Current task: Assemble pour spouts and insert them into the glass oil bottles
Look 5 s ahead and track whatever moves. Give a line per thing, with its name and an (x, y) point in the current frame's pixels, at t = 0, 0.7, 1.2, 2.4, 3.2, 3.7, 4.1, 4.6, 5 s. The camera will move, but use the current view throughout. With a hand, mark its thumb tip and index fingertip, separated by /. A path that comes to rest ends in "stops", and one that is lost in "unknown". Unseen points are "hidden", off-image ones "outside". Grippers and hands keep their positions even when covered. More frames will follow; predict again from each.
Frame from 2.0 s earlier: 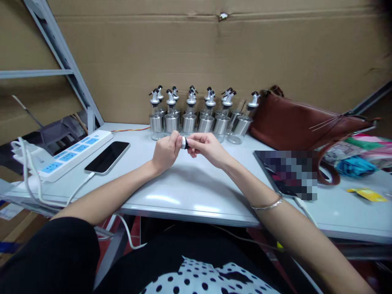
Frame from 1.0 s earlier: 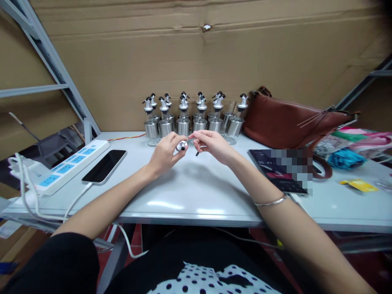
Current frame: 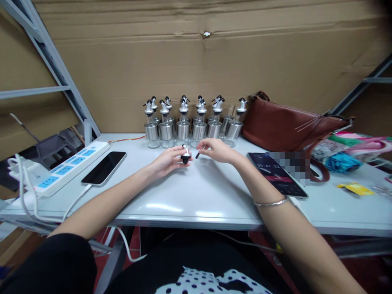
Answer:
silver pour spout with black stopper: (186, 155) (184, 162) (186, 164) (182, 162) stops
small black spout lever cap: (198, 154) (199, 160) (191, 151) (186, 153) (190, 151) (189, 152) (189, 152) (187, 153) (187, 155)
left hand: (189, 150)/(188, 150) (191, 154)/(186, 152) (192, 160)/(188, 155) (188, 156)/(186, 151) (188, 154)/(185, 150) stops
right hand: (200, 151)/(196, 151) (205, 163)/(203, 165) (195, 154)/(195, 156) (187, 160)/(188, 155) (187, 157)/(186, 147) (188, 151)/(182, 149) (189, 151)/(187, 149) (188, 152)/(187, 150) (187, 157)/(185, 153)

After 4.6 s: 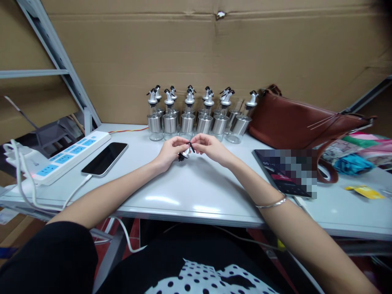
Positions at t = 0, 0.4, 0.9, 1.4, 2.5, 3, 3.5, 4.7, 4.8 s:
left hand: (192, 146)/(188, 143) (190, 146)/(188, 144) (190, 145)/(187, 143) (189, 145)/(187, 143) (187, 148)/(187, 145) (188, 146)/(187, 144) (189, 147)/(188, 144) (190, 156)/(192, 151) (190, 156)/(192, 151)
right hand: (192, 146)/(192, 144) (191, 151)/(189, 147) (189, 150)/(187, 143) (191, 146)/(190, 148) (191, 152)/(192, 153) (191, 151)/(192, 154) (190, 151)/(193, 156) (191, 157)/(192, 162) (190, 157)/(193, 162)

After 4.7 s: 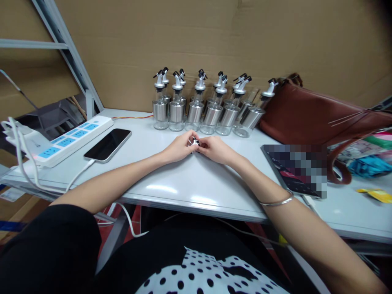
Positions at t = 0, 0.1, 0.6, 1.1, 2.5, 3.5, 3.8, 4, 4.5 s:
small black spout lever cap: (198, 142) (198, 142) (201, 140) hidden hidden (195, 131) (194, 133) stops
left hand: (196, 147)/(198, 142) (196, 146)/(198, 142) (198, 142)/(198, 137) (200, 141)/(198, 138) (197, 136)/(191, 134) (198, 136)/(194, 132) (198, 138)/(195, 132) (198, 139)/(195, 134) (198, 139)/(193, 137)
right hand: (197, 148)/(198, 153) (196, 148)/(198, 154) (199, 144)/(202, 151) (199, 135)/(193, 136) (195, 136)/(188, 130) (197, 133)/(190, 127) (196, 135)/(189, 131) (196, 136)/(187, 134) (195, 138)/(187, 137)

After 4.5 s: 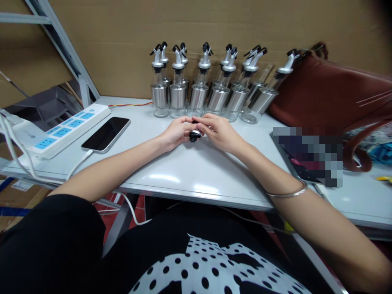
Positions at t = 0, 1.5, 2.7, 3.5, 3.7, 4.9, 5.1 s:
small black spout lever cap: (195, 122) (197, 119) (200, 120) (205, 122) (204, 120) (201, 116) (199, 115)
left hand: (201, 126)/(195, 123) (200, 122)/(196, 118) (202, 121)/(194, 121) (210, 128)/(202, 123) (210, 129)/(201, 119) (208, 119)/(192, 117) (205, 116)/(191, 116)
right hand: (197, 124)/(188, 124) (204, 122)/(195, 124) (203, 121)/(199, 125) (206, 130)/(206, 125) (204, 125)/(205, 122) (202, 120)/(201, 119) (202, 121)/(200, 117)

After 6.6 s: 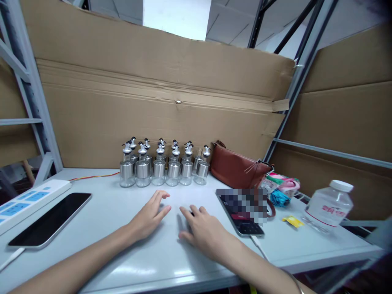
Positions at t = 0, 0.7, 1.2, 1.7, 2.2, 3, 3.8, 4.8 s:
silver pour spout with black stopper: (192, 214) hidden hidden (221, 103) (181, 180) (176, 170) hidden (193, 191)
glass oil bottle with steel sleeve: (198, 164) (198, 164) (196, 163) (206, 127) (170, 205) (170, 206) (194, 213) (187, 224)
left hand: (169, 205)/(170, 199) (170, 222)/(175, 225) (170, 223)/(175, 225) (174, 216)/(166, 190) (178, 220)/(173, 198) (178, 224)/(173, 202) (186, 235)/(185, 213) (188, 253)/(187, 227)
right hand: (179, 231)/(179, 207) (201, 140)/(203, 136) (197, 151)/(198, 148) (207, 111)/(209, 110) (172, 188)/(175, 187) (175, 162)/(173, 166) (201, 180)/(200, 186) (185, 202)/(175, 185)

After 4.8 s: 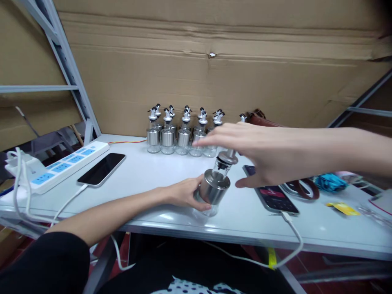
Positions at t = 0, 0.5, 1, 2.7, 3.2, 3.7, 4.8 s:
silver pour spout with black stopper: (227, 156) (225, 152) (230, 148) (249, 175) (245, 175) (227, 165) (212, 72)
small black spout lever cap: hidden (229, 137) hidden hidden hidden (247, 158) (237, 69)
glass oil bottle with steel sleeve: (214, 188) (211, 184) (211, 182) (232, 176) stops
right hand: (217, 166)/(206, 149) (219, 140)/(224, 150) (230, 134)/(233, 150) (246, 150)/(251, 170) (242, 154)/(251, 170) (233, 158)/(227, 161) (220, 75)/(215, 75)

